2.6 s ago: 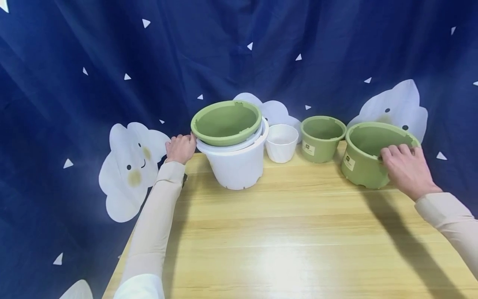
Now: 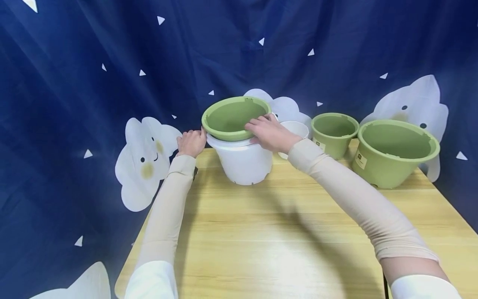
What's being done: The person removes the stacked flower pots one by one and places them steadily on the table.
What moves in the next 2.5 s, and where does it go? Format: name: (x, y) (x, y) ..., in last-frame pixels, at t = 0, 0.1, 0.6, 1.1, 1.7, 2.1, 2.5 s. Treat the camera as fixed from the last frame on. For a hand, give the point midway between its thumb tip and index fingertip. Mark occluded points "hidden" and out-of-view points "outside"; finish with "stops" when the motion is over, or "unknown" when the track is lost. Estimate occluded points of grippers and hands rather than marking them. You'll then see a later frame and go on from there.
large green plastic flower pot: (238, 120) (237, 120) (237, 120) (237, 120) (234, 116) (233, 114) (234, 111)
right hand: (247, 136) (247, 136) (247, 136) (247, 135) (248, 128) (247, 121) (249, 113)

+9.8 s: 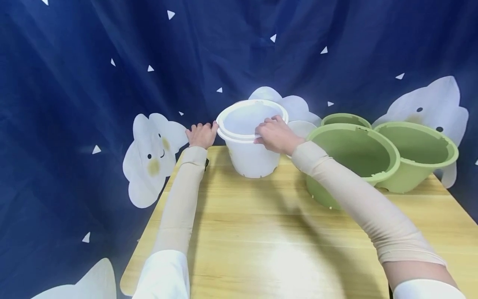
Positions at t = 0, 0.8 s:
right hand: (257, 140) (259, 120)

